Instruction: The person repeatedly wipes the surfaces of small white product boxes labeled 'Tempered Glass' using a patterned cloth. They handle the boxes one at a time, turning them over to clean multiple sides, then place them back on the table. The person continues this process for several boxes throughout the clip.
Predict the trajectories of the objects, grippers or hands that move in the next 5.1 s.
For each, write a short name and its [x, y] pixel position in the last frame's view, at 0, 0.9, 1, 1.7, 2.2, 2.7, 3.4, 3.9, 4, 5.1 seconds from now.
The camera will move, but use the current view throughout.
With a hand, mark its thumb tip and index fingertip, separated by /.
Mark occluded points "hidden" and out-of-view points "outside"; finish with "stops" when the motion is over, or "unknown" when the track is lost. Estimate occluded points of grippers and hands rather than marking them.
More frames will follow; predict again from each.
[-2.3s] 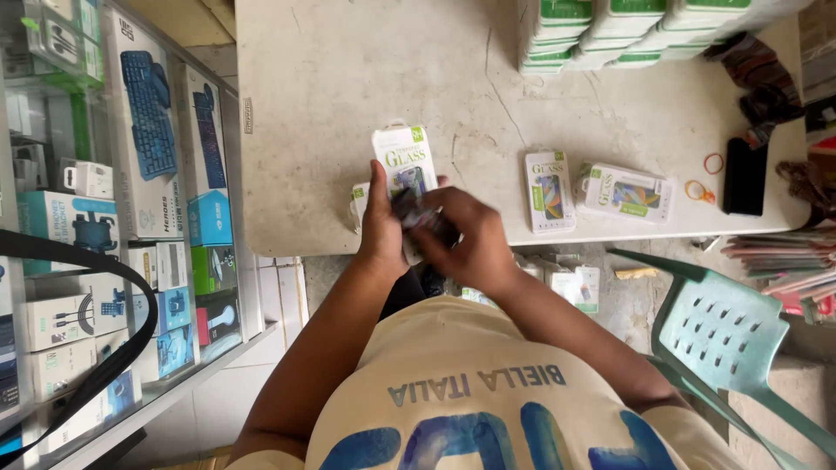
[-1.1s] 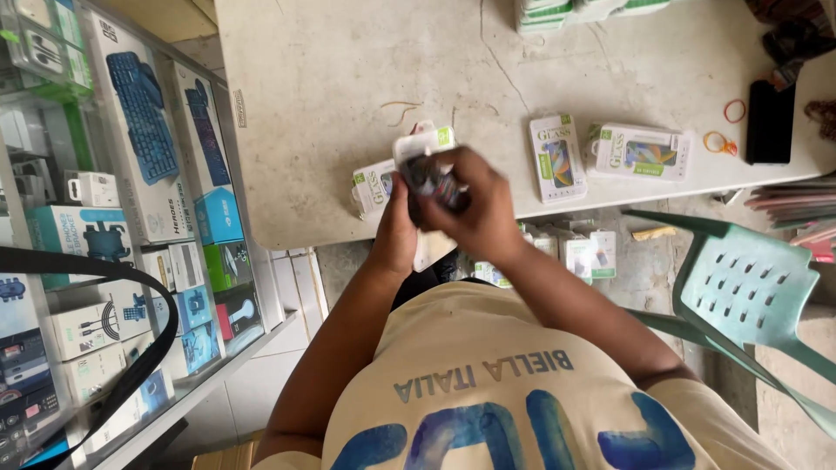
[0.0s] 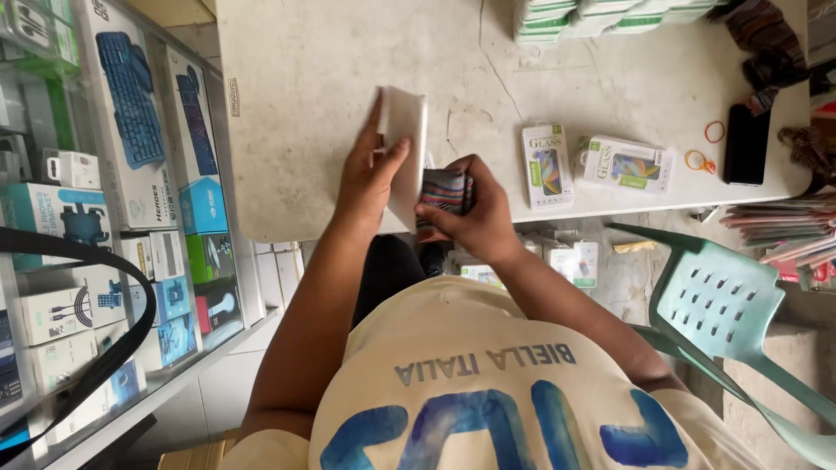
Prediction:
dark patterned cloth: [444, 198] [402, 220] [418, 189] [410, 196] [431, 160] [445, 154] [455, 163] [465, 141] [473, 141] [513, 238]
white tempered glass box: [405, 157] [361, 169] [371, 172] [395, 175] [404, 196] [407, 179] [416, 185] [390, 220] [384, 208] [505, 183]
left hand: [413, 135]/[382, 93] [311, 142]/[363, 141] [325, 147]/[370, 146] [360, 156]/[405, 155] [393, 168]/[404, 130] [402, 193]/[410, 154] [404, 206]/[425, 175] [395, 193]/[401, 171] [403, 189]/[385, 168] [488, 177]/[477, 168]
right hand: [401, 214]/[434, 182] [399, 239]/[397, 205] [411, 211]/[414, 179] [399, 213]/[405, 183] [420, 168]/[426, 146] [439, 162]/[439, 142] [465, 168]/[455, 142] [481, 149]/[460, 129] [482, 147]/[465, 128] [514, 238]/[515, 226]

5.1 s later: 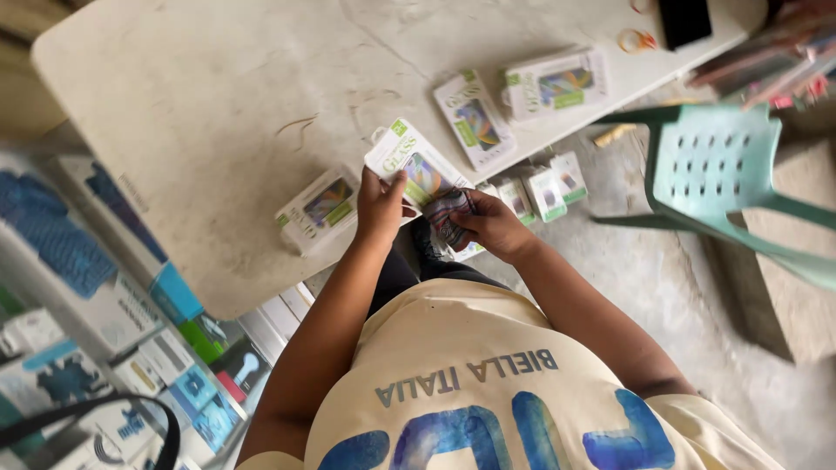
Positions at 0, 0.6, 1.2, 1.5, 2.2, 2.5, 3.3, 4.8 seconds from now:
dark patterned cloth: [451, 217] [497, 182] [440, 220] [392, 220] [384, 218] [398, 226] [465, 134] [461, 127]
white tempered glass box: [417, 170] [482, 127] [476, 133] [476, 133] [476, 133] [476, 133] [478, 125] [475, 134]
white tempered glass box: [320, 210] [320, 210] [335, 204] [350, 215] [311, 228] [291, 234] [275, 270] [281, 272]
left hand: [400, 169]/[387, 162] [469, 145]/[445, 125] [357, 206]/[343, 178] [338, 267]/[299, 222] [298, 269]/[248, 208] [276, 239]/[292, 198] [255, 272]/[272, 239] [269, 275]/[279, 239]
right hand: [452, 217]/[448, 204] [496, 180]/[500, 168] [439, 219]/[437, 212] [391, 222]/[390, 202] [386, 215]/[369, 206] [401, 233]/[391, 219] [467, 129]/[479, 120] [467, 121]/[464, 101]

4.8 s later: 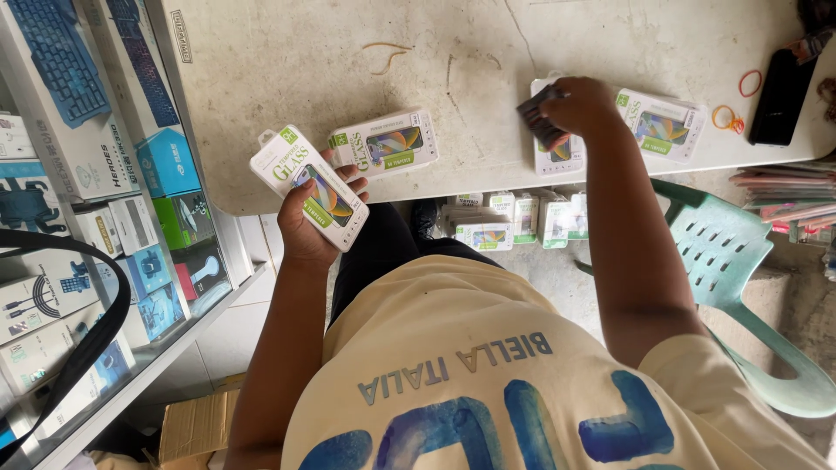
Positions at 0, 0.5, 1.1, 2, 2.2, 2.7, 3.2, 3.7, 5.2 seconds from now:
dark patterned cloth: [542, 116] [543, 100] [548, 96] [591, 111] [592, 100] [548, 89] [542, 93] [551, 101] [384, 180]
white tempered glass box: [558, 131] [546, 131] [553, 137] [590, 97] [577, 127] [553, 131] [548, 131] stops
white tempered glass box: [310, 187] [307, 189] [307, 191] [316, 179] [315, 182] [311, 189] [311, 194] [304, 201] [394, 178]
left hand: [310, 188]/[328, 153] [309, 189]/[328, 155] [307, 191]/[325, 157] [318, 180]/[338, 146] [317, 182]/[336, 149] [311, 189]/[328, 156] [313, 193]/[329, 160] [299, 196]/[320, 167] [344, 150]/[378, 148]
right hand: [554, 113]/[557, 91] [529, 111]/[575, 70] [526, 116]/[583, 87] [563, 111]/[628, 64] [566, 117]/[619, 64] [526, 109]/[586, 77] [522, 111]/[577, 77] [527, 102]/[593, 75] [380, 180]/[366, 171]

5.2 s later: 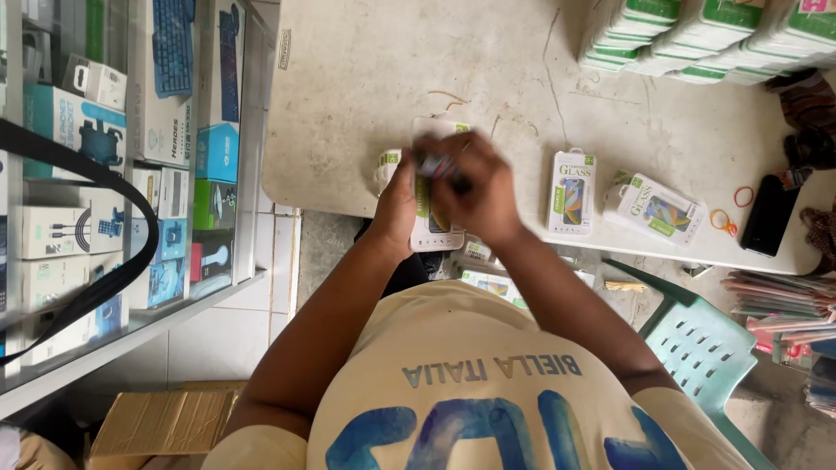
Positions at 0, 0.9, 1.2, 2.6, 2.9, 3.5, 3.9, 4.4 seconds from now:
dark patterned cloth: [440, 170] [500, 191] [457, 212] [509, 156] [489, 149] [481, 150] [479, 155] [480, 258]
white tempered glass box: [438, 185] [447, 147] [458, 149] [430, 200] [441, 201] [415, 182] [417, 195] [441, 178]
left hand: [403, 152]/[430, 157] [439, 139]/[425, 129] [419, 121]/[453, 134] [440, 181]/[423, 178] [442, 183]/[444, 176] [419, 179]/[426, 163] [446, 199]/[402, 177] [441, 160]/[432, 144]
right hand: [436, 170]/[429, 157] [462, 213]/[479, 180] [452, 218]/[454, 193] [497, 163]/[506, 138] [488, 151]/[484, 130] [494, 157]/[476, 149] [481, 160]/[464, 136] [477, 262]/[467, 234]

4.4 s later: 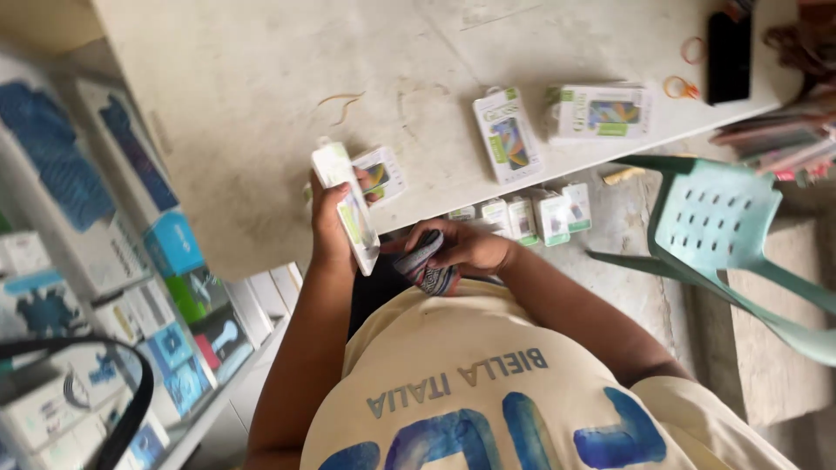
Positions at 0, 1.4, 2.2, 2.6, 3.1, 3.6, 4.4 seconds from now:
dark patterned cloth: [425, 261] [429, 194] [383, 214] [399, 223] [385, 227] [419, 184] [393, 217]
white tempered glass box: [346, 206] [505, 153] stops
white tempered glass box: [376, 176] [368, 190] [343, 173] [350, 190] [371, 183] [402, 206] [341, 186]
left hand: [344, 183]/[333, 168] [354, 241]/[320, 190] [303, 173]/[372, 158] [280, 175]/[365, 152] [319, 178]/[376, 156] [369, 172]/[414, 175] [340, 159]/[300, 158]
right hand: [423, 267]/[403, 244] [421, 204]/[400, 165] [367, 231]/[364, 208] [393, 241]/[377, 219] [376, 238]/[365, 222] [411, 189]/[402, 176] [372, 257]/[376, 217]

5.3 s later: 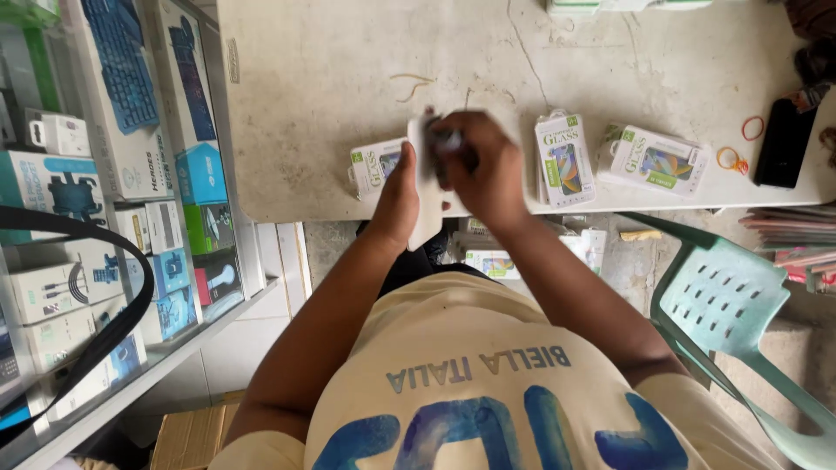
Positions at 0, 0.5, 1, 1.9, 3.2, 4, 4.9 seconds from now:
dark patterned cloth: [448, 146] [486, 134] [495, 132] [472, 204] [446, 196] [481, 190] [439, 208]
white tempered glass box: [425, 183] [425, 196] [403, 185] [394, 173] [584, 167] stops
white tempered glass box: [378, 167] [378, 167] [378, 167] [378, 167] [409, 163] [403, 133] [387, 149]
left hand: [407, 138]/[443, 150] [408, 175]/[434, 170] [416, 172]/[395, 158] [399, 160]/[383, 148] [383, 199]/[377, 146] [381, 108]/[430, 103] [329, 126]/[394, 115]
right hand: [439, 154]/[432, 133] [483, 129]/[470, 122] [492, 134]/[482, 115] [469, 208]/[452, 191] [445, 203]/[444, 165] [475, 200]/[478, 171] [443, 223]/[426, 198]

